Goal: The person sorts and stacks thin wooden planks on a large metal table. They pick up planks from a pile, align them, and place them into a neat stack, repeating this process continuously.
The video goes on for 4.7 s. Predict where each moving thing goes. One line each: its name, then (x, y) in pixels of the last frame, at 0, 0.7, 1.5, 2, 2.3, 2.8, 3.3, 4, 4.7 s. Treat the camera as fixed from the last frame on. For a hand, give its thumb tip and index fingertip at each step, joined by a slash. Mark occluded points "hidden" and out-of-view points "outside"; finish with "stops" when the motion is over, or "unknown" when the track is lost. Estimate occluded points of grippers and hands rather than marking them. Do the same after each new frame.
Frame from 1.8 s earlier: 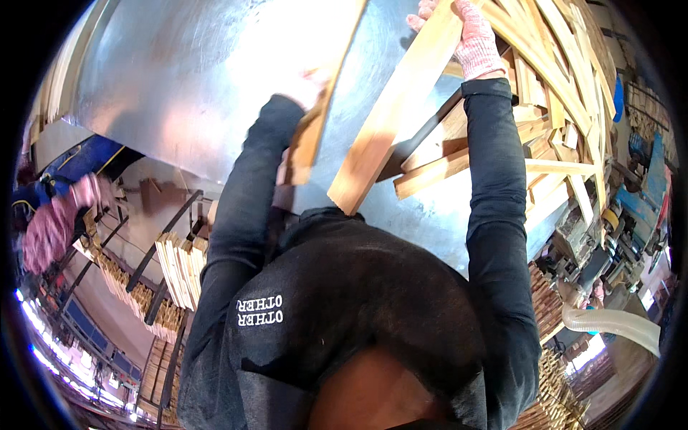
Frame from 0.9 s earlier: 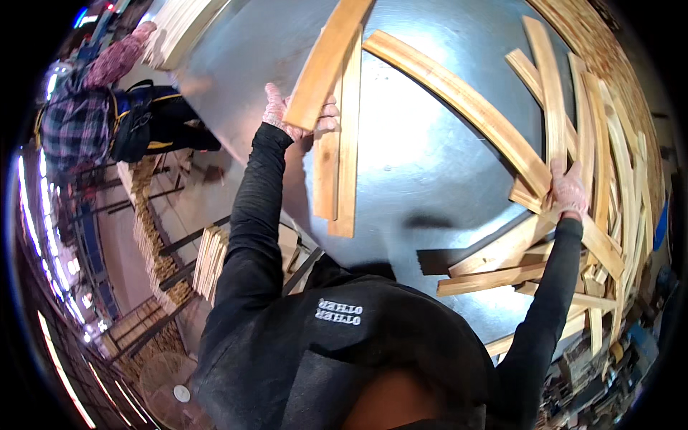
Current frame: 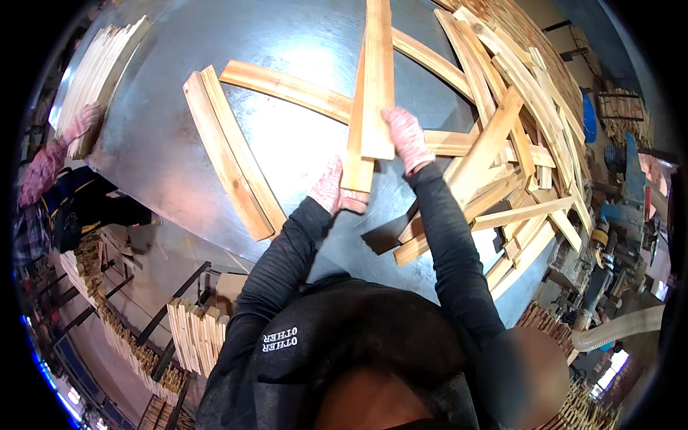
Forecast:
bunch of wooden planks: (230, 154) (230, 154) (230, 154) (230, 154) (218, 152) (201, 148) (225, 155) (231, 130) (231, 130)
thin wooden plank: (360, 107) (182, 49) (186, 6) (108, 113) (108, 113) (108, 113) (108, 113) (108, 113) hidden
thin wooden plank: (378, 75) (189, 37) outside (121, 100) (121, 100) (121, 100) (121, 100) (121, 100) hidden
thin wooden plank: (312, 97) (299, 89) (301, 101) (301, 101) (301, 101) (301, 101) (329, 176) (320, 134) (345, 117)
thin wooden plank: hidden hidden (495, 48) (346, 11) (324, 92) (345, 71) (272, 142) (235, 107) (172, 16)
left hand: (336, 157)/(361, 165) (160, 107)/(160, 105) (191, 47)/(178, 33) (317, 132)/(322, 133) (271, 197)/(225, 180) (224, 210)/(193, 184) (230, 180)/(223, 165) (283, 173)/(284, 167) (171, 79)/(156, 78)
right hand: (377, 120)/(372, 112) (361, 133)/(378, 101) unknown

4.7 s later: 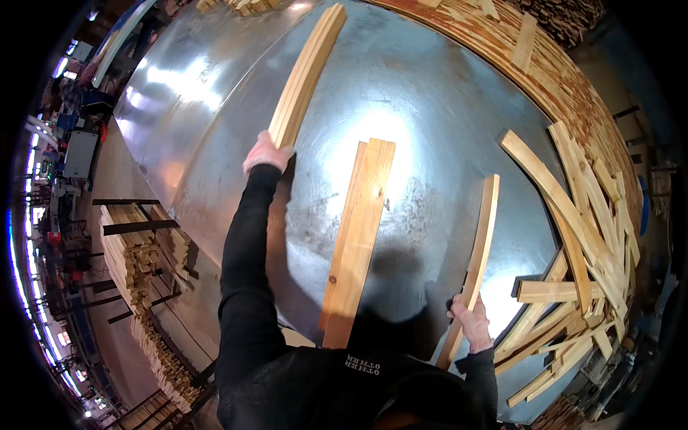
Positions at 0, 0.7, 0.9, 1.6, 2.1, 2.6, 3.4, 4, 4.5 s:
bunch of wooden planks: (358, 239) (358, 239) (358, 239) (358, 239) (358, 239) (358, 242) (404, 302) (411, 300) (414, 307)
thin wooden plank: (477, 267) (476, 235) (473, 232) (299, 165) (290, 231) (293, 276) stops
thin wooden plank: (304, 75) (285, 3) outside hidden hidden hidden hidden hidden hidden
pair of wooden planks: (559, 199) (559, 199) (559, 199) (544, 186) (518, 274) (464, 299) (438, 321) (444, 339) (422, 314)
left hand: (288, 149)/(266, 138) (285, 32)/(264, 31) (380, 116)/(376, 79) (290, 220)/(280, 209) (288, 258)/(264, 247) (360, 305)/(328, 281) (397, 323)/(403, 312) (406, 313)/(407, 303) (396, 322)/(367, 289)
right hand: (454, 305)/(459, 295) (450, 306)/(455, 295) (452, 297)/(463, 272) (558, 239)/(577, 220) (520, 291)/(512, 287) (462, 313)/(450, 303) (435, 310)/(433, 297) (422, 349)/(424, 320) (387, 340)/(396, 320)

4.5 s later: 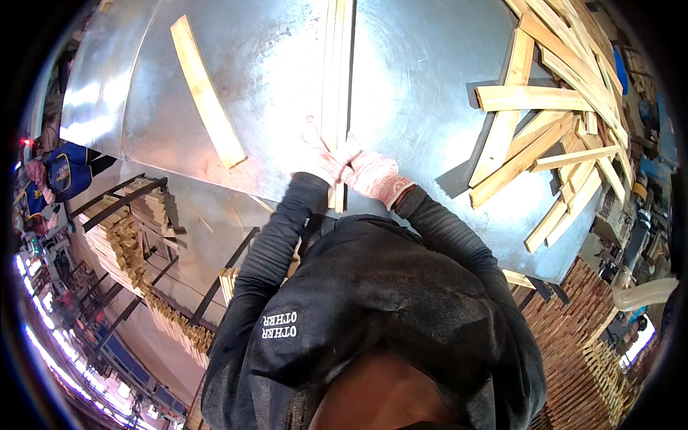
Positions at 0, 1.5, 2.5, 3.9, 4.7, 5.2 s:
bunch of wooden planks: (337, 97) (137, 65) stops
pair of wooden planks: (345, 97) (422, 99) stops
bundle of wooden planks: hidden (514, 145) (484, 143) (444, 129) (429, 82) (416, 102)
thin wooden plank: hidden (569, 135) (569, 135) (569, 135) (471, 116) (440, 95)
left hand: (344, 145)/(300, 120) (468, 156)/(459, 142) (450, 121)/(439, 114) (413, 112)/(413, 108) (405, 99)/(361, 59) (374, 139)/(366, 112)
right hand: (340, 167)/(346, 148) (536, 178)/(563, 168) (489, 132)/(511, 118) (470, 131)/(486, 113) (419, 152)/(445, 123) (408, 146)/(404, 127)

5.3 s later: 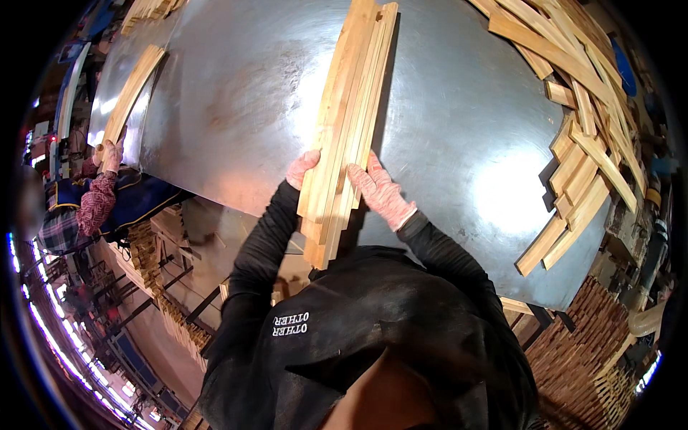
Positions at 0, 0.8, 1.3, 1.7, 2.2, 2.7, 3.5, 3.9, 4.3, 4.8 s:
bundle of wooden planks: (346, 129) (348, 149) (348, 114) (331, 113) (291, 125) (304, 131) stops
thin wooden plank: (370, 107) (382, 130) (229, 62) (231, 112) stops
bundle of wooden planks: hidden hidden hidden hidden hidden (573, 200) (517, 157) (499, 184) (502, 193) (483, 201)
thin wooden plank: hidden hidden hidden hidden hidden hidden (528, 183) (486, 188) (490, 201) (472, 208)
thin wooden plank: hidden hidden hidden hidden hidden (602, 208) (602, 208) (594, 201) (562, 251) (581, 250)
left hand: (316, 152)/(337, 144) (321, 142)/(298, 132) (237, 140)/(231, 131) (285, 144)/(263, 124) (284, 189)/(256, 154) (512, 192)/(503, 177) (484, 202)/(479, 198) (488, 215)/(483, 200) (495, 221)/(490, 210) (486, 224)/(479, 217)
right hand: (354, 169)/(361, 148) (386, 170)/(393, 147) (360, 181)/(382, 154) (332, 188)/(338, 166) (538, 173)/(561, 180) (535, 223)/(550, 222) (539, 174)/(543, 169) (567, 206)/(579, 213) (502, 295)/(528, 286) (514, 318)/(537, 300)

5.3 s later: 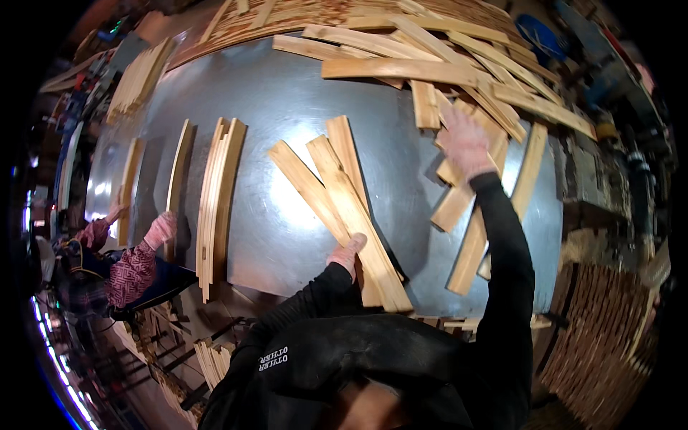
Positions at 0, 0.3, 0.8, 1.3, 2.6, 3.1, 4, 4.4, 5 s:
bundle of wooden planks: (349, 215) (319, 202) (323, 190) (323, 183) (328, 183) (252, 165) (284, 177) (265, 193) (237, 193)
thin wooden plank: (323, 210) (292, 198) (298, 185) (300, 179) hidden hidden hidden hidden hidden
thin wooden plank: (358, 223) (323, 201) hidden hidden hidden hidden hidden hidden hidden
thin wooden plank: (403, 69) (391, 67) (336, 195) (337, 182) hidden hidden hidden hidden hidden
thin wooden plank: hidden hidden (328, 56) (331, 112) (329, 173) (267, 164) hidden hidden hidden
pair of wooden planks: hidden hidden (419, 46) (419, 46) (444, 62) (367, 117) (258, 171) (231, 187) (192, 188)
left hand: (358, 234)/(359, 233) (336, 223)/(336, 223) (337, 193)/(341, 191) (317, 184)/(329, 180) (330, 190)/(334, 187) (269, 178)/(252, 176) (290, 226)/(252, 195) (234, 217)/(255, 205) (224, 226)/(212, 229)
right hand: (440, 136)/(444, 108) (428, 87)/(438, 62) (368, 137)/(376, 109) (370, 169)/(387, 148) (480, 120)/(501, 99) (372, 189)/(373, 179) (297, 257)/(307, 238) (276, 237)/(287, 214) (235, 256)/(254, 219)

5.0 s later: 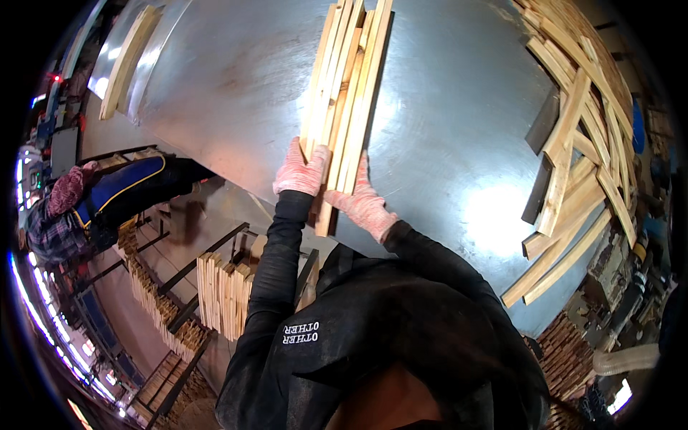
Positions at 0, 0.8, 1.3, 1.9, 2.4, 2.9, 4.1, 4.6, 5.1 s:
bundle of wooden planks: (344, 107) (297, 117) (293, 122) (358, 87) (600, 324) stops
pair of wooden planks: (362, 107) (340, 127) (221, 110) (389, 13) (389, 13) hidden hidden hidden hidden
thin wooden plank: (569, 113) (569, 113) (569, 113) (576, 121) (487, 164) (499, 158) (460, 178) (457, 203) (449, 197)
thin wooden plank: hidden hidden hidden (580, 205) (580, 205) (593, 199) (454, 194) (455, 201) (445, 194)
thin wooden plank: (557, 183) (557, 183) (557, 183) (557, 183) (557, 183) (557, 183) (569, 165) (463, 202) (450, 194)
thin wooden plank: hidden hidden hidden (595, 252) (595, 252) (595, 252) (595, 252) (595, 252) (579, 260)
left hand: (324, 150)/(293, 141) (352, 161)/(315, 147) (235, 110)/(221, 103) (311, 131)/(301, 107) (479, 192)/(476, 187) (492, 186)/(486, 174) (473, 201)/(469, 194) (475, 211)/(472, 200) (460, 199)/(457, 187)
right hand: (328, 193)/(363, 153) (343, 213)/(341, 191) (329, 202)/(363, 173) (544, 130)/(572, 138) (589, 197)/(586, 207) (598, 208)/(600, 199) (548, 200)/(572, 195) (525, 238)/(550, 238) (523, 270)/(545, 271)

